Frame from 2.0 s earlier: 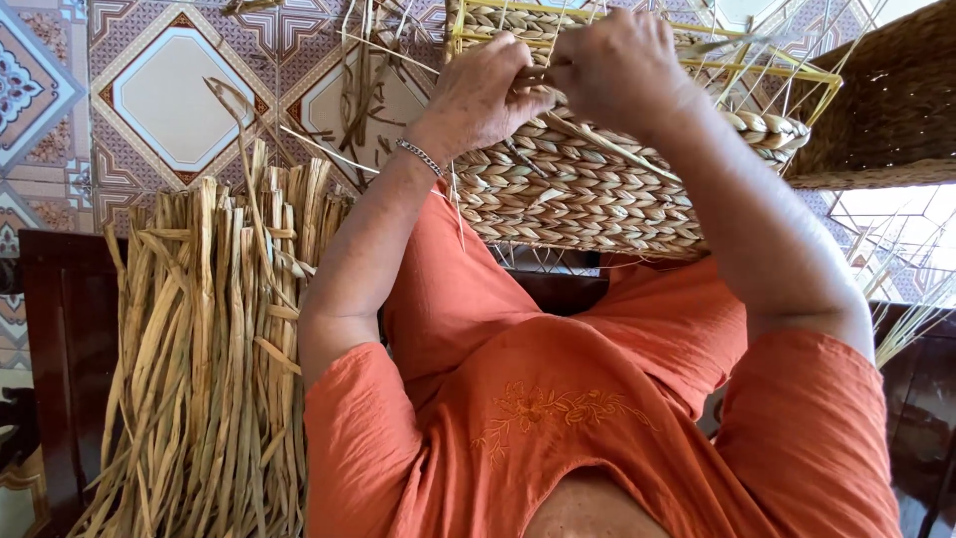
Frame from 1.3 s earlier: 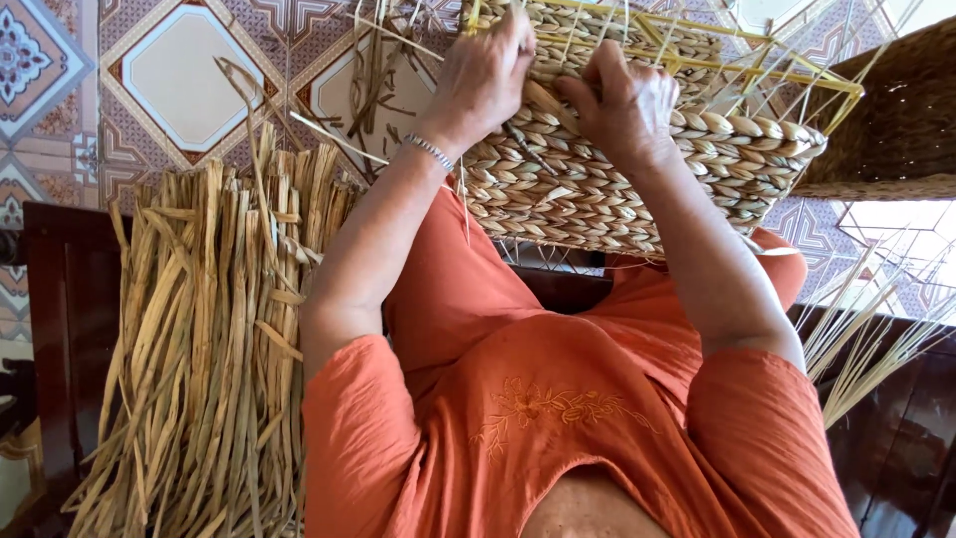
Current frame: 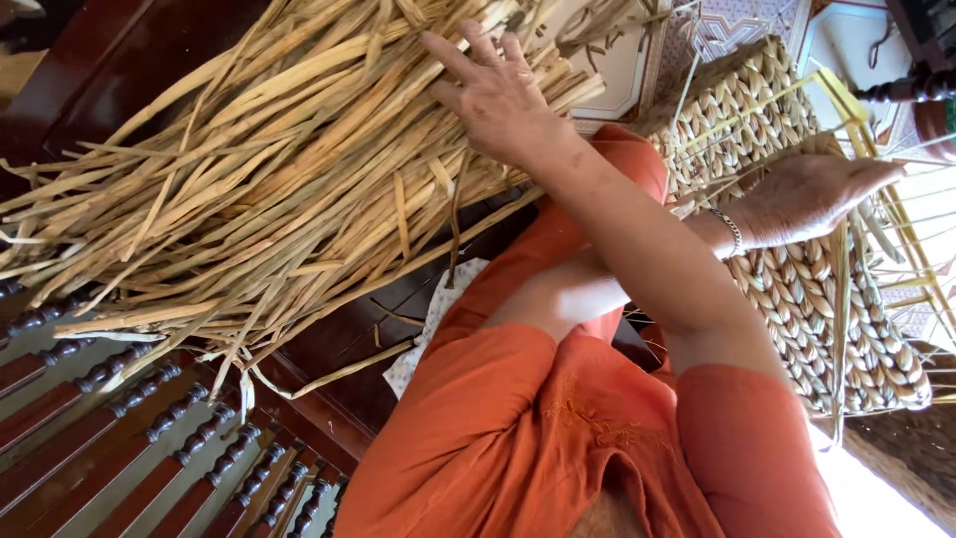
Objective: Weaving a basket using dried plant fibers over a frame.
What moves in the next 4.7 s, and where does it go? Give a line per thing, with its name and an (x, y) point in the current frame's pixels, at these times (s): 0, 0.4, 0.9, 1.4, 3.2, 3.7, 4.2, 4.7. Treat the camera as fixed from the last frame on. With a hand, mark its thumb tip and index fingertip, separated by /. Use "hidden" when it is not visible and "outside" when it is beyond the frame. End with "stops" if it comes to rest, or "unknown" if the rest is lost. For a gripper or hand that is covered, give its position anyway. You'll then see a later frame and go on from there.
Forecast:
woven basket on yellow wire frame: (784, 239) (800, 241) (835, 252) (881, 313) (883, 311) (886, 311) (903, 314) (895, 313)
long dried fiber strand: hidden (451, 117) (885, 167) hidden outside outside outside (953, 409)
pale dried fiber strand: (841, 284) (856, 292) (879, 267) (882, 331) (869, 354) (879, 313) (929, 286) (907, 267)
left hand: (824, 9)/outside (806, 42)/(825, 7) (901, 131)/(926, 115) (933, 170)/(937, 163) (873, 251)/(872, 214) (903, 204)/(909, 209) (952, 182)/outside outside
right hand: (488, 103)/(439, 81) (582, 102)/(538, 79) (872, 272)/(866, 247) unknown

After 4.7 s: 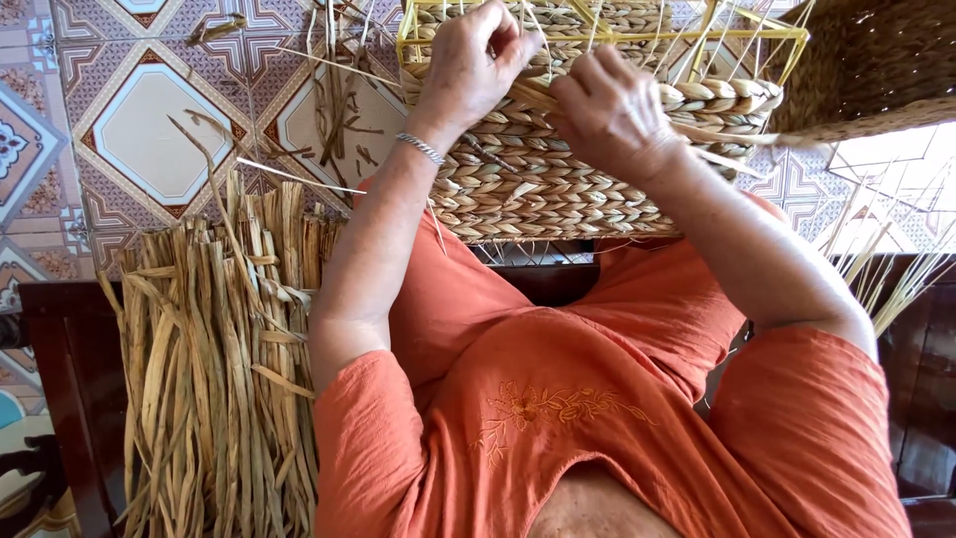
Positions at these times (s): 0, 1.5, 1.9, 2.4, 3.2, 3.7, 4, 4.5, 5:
long dried fiber strand: (695, 136) (576, 99) (591, 111) (567, 91) (691, 19) (666, 18) (639, 184) (621, 157) (671, 149)
left hand: (538, 34)/(515, 46) (507, 29)/(506, 45) (508, 39)/(509, 54) (529, 53)/(515, 45) (518, 72)/(536, 47) (527, 65)/(527, 54) (560, 103)/(524, 84) (524, 74)/(516, 65) (525, 45)/outside
right hand: (560, 100)/(571, 96) (572, 70)/(580, 21) outside (573, 92)/(582, 85) (558, 57)/(568, 50) (581, 42)/(583, 47) (549, 63)/(578, 69) (556, 63)/(576, 65) (540, 122)/(572, 95)

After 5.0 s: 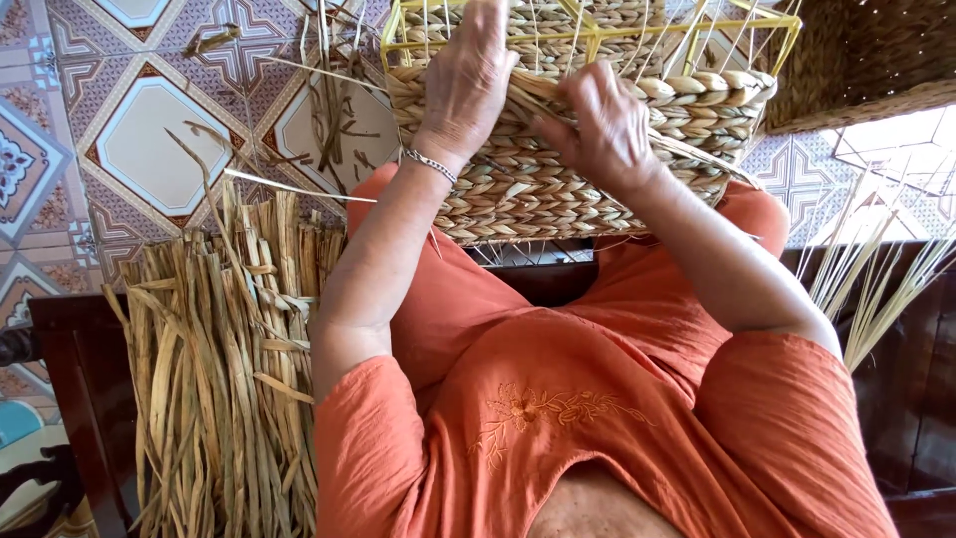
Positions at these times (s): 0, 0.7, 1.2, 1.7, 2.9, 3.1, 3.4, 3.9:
long dried fiber strand: (665, 142) (537, 73) (562, 57) (634, 43) (562, 99) (564, 105) (598, 77) (627, 57)
left hand: (513, 43)/outside (534, 116)/(538, 85) (524, 88)/(538, 48) (489, 73)/(504, 82) (523, 46)/(507, 9) (520, 44)/(505, 30) (526, 52)/(547, 59) (567, 84)/(549, 78)
right hand: (531, 120)/(562, 92) (568, 45)/(578, 46) (601, 57)/(604, 36) (704, 57)/(747, 52) (568, 101)/(596, 95) (579, 113)/(600, 107) (607, 67)/(634, 74) (625, 53)/(666, 44)

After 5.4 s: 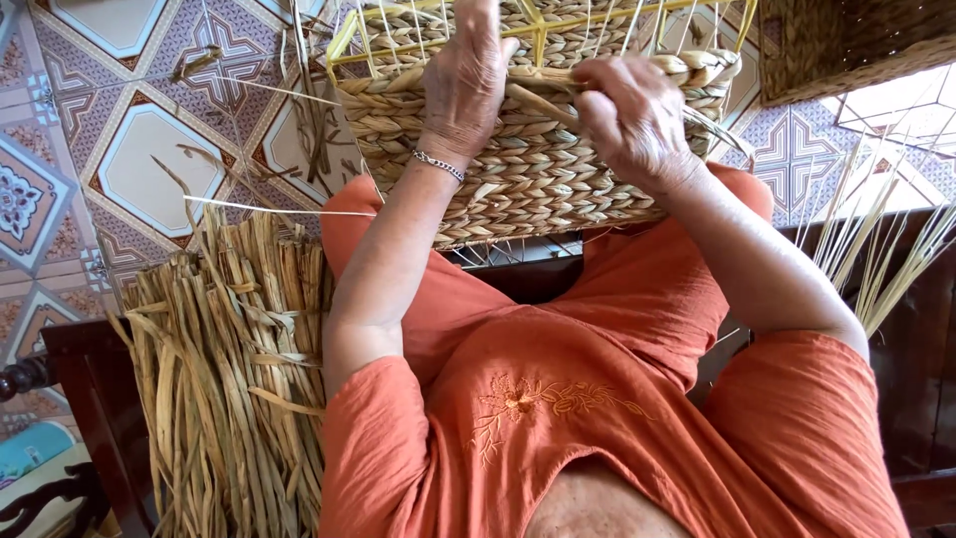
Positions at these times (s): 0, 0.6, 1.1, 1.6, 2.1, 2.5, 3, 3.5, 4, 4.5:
woven basket on yellow wire frame: (533, 127) (526, 124) (510, 125) (517, 123) (514, 117) (516, 120) (504, 145) (472, 154) (482, 153) (503, 138)
long dried fiber strand: (553, 105) (607, 91) (664, 122) (672, 139) (654, 131) (659, 135) hidden hidden hidden hidden
long dried fiber strand: hidden hidden hidden hidden hidden hidden hidden hidden (153, 344) (247, 361)
left hand: (511, 38)/outside (530, 66)/(519, 47) (500, 64)/(495, 56) (512, 91)/(502, 82) (476, 27)/(441, 9) (489, 33)/(484, 36) (495, 52)/(483, 57) (257, 233)/(252, 227) (205, 332)/(178, 334) (285, 301)/(278, 304)
right hand: (582, 83)/(588, 56) outside/(629, 30) (527, 55)/(538, 62) (516, 60)/(507, 55) (541, 51)/(535, 34) (540, 37)/(541, 34) (534, 79)/(531, 70) (573, 72)/(565, 93) (570, 83)/(561, 104) (553, 57)/(542, 74)

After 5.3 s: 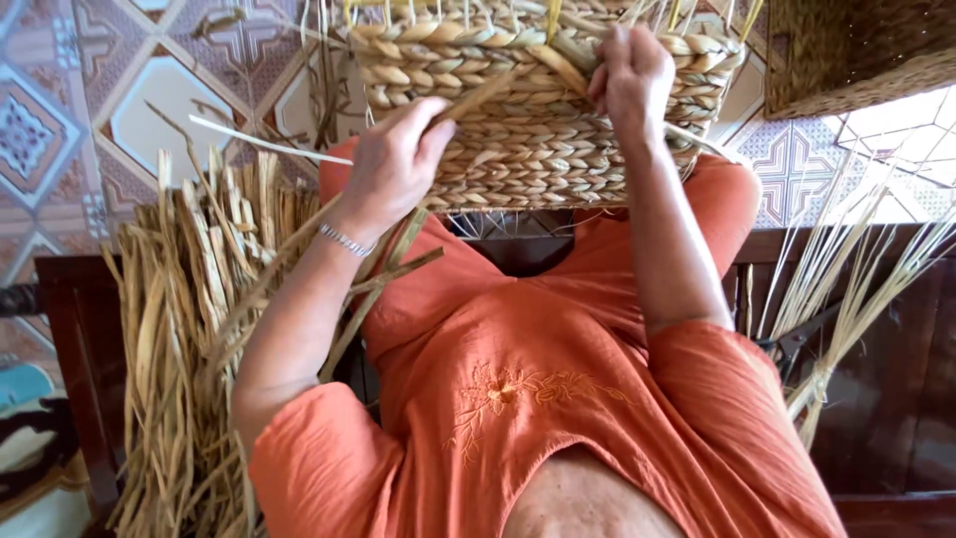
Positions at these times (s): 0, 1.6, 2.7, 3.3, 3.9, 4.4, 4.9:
woven basket on yellow wire frame: (545, 102) (505, 76) (511, 79) (519, 70) (514, 71) (514, 61) (511, 69)
long dried fiber strand: (680, 134) (604, 105) hidden hidden hidden hidden hidden
long dried fiber strand: (321, 221) (674, 41) (722, 91) (737, 93) (738, 4) outside (702, 24)
left hand: (445, 123)/(439, 105) (499, 42)/(506, 33) (534, 33)/(552, 22) (548, 2)/(545, 12) (553, 45)/(547, 36) (540, 23)/outside (532, 40)/(531, 30)
right hand: (633, 24)/(614, 46) outside (595, 45)/(614, 38) (597, 47)/(615, 34) outside outside (569, 10)/outside

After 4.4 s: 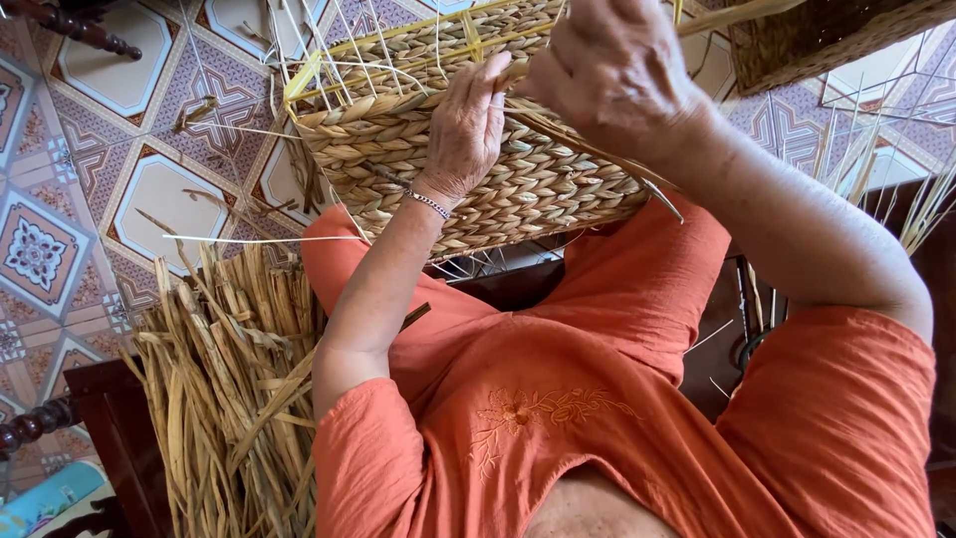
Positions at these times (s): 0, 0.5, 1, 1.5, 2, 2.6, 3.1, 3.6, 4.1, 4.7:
long dried fiber strand: (702, 22) (658, 59) (665, 107) (583, 105) (740, 28) (720, 48) (705, 88) (733, 48) (573, 57) (584, 57)
left hand: (500, 87)/(507, 55) (497, 103)/(493, 97) (507, 55)/(484, 17) (539, 54)/(536, 62) (566, 110)/(539, 95) (523, 88)/(532, 77) (525, 54)/outside (530, 66)/(568, 47) (548, 91)/(552, 62) (558, 82)/(547, 32)
right hand: (539, 60)/(576, 56) (525, 71)/(558, 51) (555, 82)/(580, 76) (584, 114)/(601, 100) (585, 52)/(602, 46) (568, 76)/(593, 53) (560, 122)/(596, 85) (616, 60)/(628, 56) (586, 45)/(591, 50) (600, 58)/(608, 47)

